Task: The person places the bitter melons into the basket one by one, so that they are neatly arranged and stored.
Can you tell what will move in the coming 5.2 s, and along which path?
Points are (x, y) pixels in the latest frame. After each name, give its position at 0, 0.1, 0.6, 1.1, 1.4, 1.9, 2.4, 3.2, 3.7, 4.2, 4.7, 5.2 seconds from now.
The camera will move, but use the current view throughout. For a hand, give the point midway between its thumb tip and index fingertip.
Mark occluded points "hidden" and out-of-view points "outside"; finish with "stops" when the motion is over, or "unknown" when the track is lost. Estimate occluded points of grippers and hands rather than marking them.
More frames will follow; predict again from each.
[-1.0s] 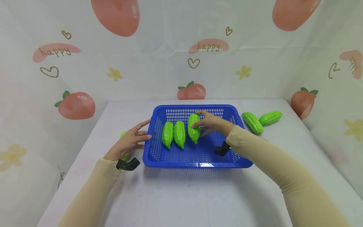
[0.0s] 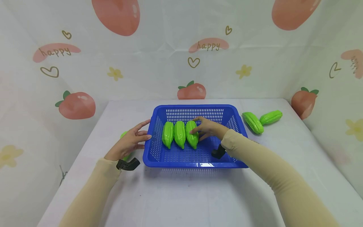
right hand: (190, 127) (190, 127) (190, 127) (190, 127) (190, 127) (192, 125) (201, 115) (254, 89) (272, 107) (268, 122) (261, 125) (258, 126)

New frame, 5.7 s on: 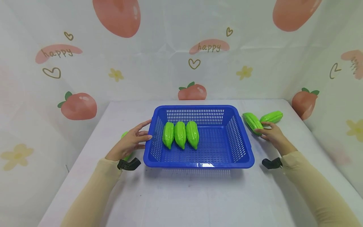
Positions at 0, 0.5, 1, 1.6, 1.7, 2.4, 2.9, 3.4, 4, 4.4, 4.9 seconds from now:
green bitter melon: (254, 124) (254, 124) (258, 120) (268, 109) (268, 107) (246, 99) (223, 109) (210, 122) (205, 133) stops
right hand: (259, 127) (258, 125) (264, 118) (281, 102) (282, 99) (258, 86) (228, 94) (210, 109) (202, 119) (202, 121) (202, 124)

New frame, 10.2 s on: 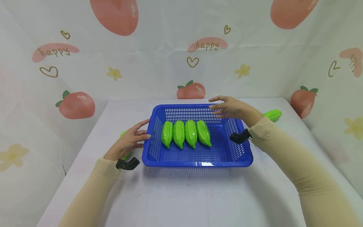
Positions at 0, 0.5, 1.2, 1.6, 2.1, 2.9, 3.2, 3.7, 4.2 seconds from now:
green bitter melon: (272, 116) (272, 116) (272, 116) (272, 116) (269, 117) (268, 116) (267, 116) (266, 111) (257, 103)
right hand: (210, 104) (249, 81) (276, 96) unknown

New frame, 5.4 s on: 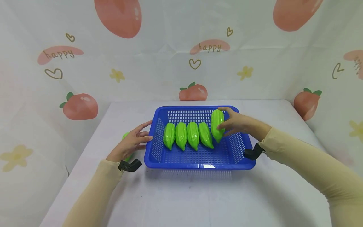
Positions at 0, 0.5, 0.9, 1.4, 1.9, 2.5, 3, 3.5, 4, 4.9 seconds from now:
green bitter melon: (218, 125) (216, 131) (216, 133) stops
right hand: (218, 118) (215, 125) (216, 127) (217, 129) stops

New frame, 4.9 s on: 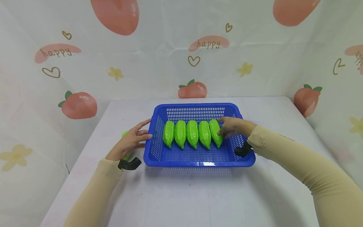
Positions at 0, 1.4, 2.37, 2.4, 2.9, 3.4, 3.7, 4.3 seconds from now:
left hand: (149, 128) (149, 128) (149, 128) (149, 128) (149, 128) (149, 128) (148, 126) (126, 119)
right hand: (217, 127) (220, 120) (257, 101) (258, 102) (252, 122) (245, 130) stops

